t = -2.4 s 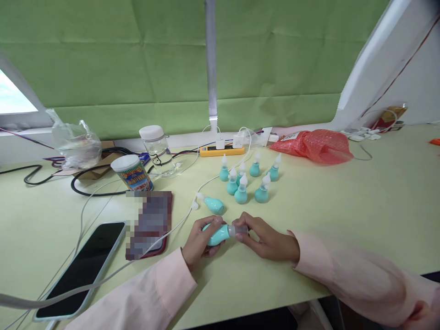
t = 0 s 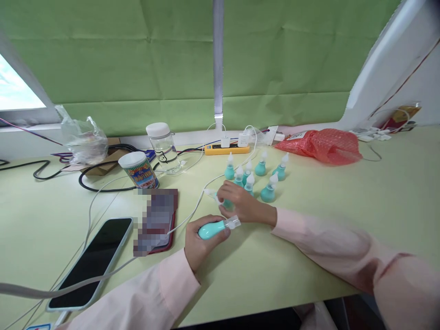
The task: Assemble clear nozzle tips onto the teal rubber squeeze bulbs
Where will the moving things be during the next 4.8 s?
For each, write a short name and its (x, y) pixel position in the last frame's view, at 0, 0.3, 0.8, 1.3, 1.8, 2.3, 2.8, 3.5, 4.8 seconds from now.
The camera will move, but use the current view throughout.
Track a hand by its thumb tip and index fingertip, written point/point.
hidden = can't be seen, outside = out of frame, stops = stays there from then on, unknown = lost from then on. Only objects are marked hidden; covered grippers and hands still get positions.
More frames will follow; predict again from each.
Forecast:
teal rubber squeeze bulb: (211, 230) (212, 225) (215, 227) (215, 227) (215, 230) (216, 234) (217, 233) (217, 229) (225, 187)
clear plastic nozzle collar: (233, 223) (232, 218) (233, 222) (233, 223) (233, 223) (232, 223) (235, 228) (233, 222) (224, 174)
translucent nozzle tip: (218, 199) (241, 207) (244, 216) (245, 218) (245, 219) (243, 219) (246, 225) (242, 217) (224, 167)
teal bulb with clear nozzle: (226, 203) (226, 203) (226, 203) (226, 203) (226, 203) (226, 203) (226, 203) (226, 203) (214, 205)
left hand: (230, 231)/(226, 226) (228, 226)/(228, 222) (234, 229)/(231, 226) (233, 229)/(230, 225) (232, 228)/(230, 227) (230, 223)/(228, 230) (234, 233)/(233, 232) (234, 233)/(235, 229) (218, 214)/(219, 213)
right hand: (221, 205)/(221, 205) (244, 217)/(243, 202) (247, 229)/(239, 213) (243, 232)/(240, 216) (243, 232)/(241, 219) (242, 232)/(242, 222) (249, 237)/(246, 229) (243, 220)/(236, 214) (220, 170)/(219, 172)

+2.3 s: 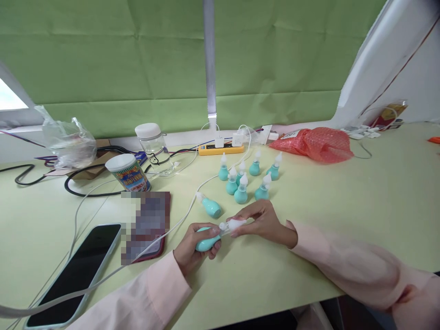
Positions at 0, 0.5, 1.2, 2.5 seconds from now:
teal rubber squeeze bulb: (206, 240) (208, 239) (207, 235) (217, 189)
clear plastic nozzle collar: (223, 227) (227, 233) (224, 227) (217, 176)
translucent nozzle tip: (234, 224) (237, 230) (232, 223) (216, 169)
left hand: (221, 228)/(220, 235) (225, 238)/(225, 237) (226, 239)/(227, 234) (211, 217)/(212, 217)
right hand: (234, 237)/(234, 226) (241, 242)/(238, 234) (234, 225)/(227, 218) (212, 172)/(211, 175)

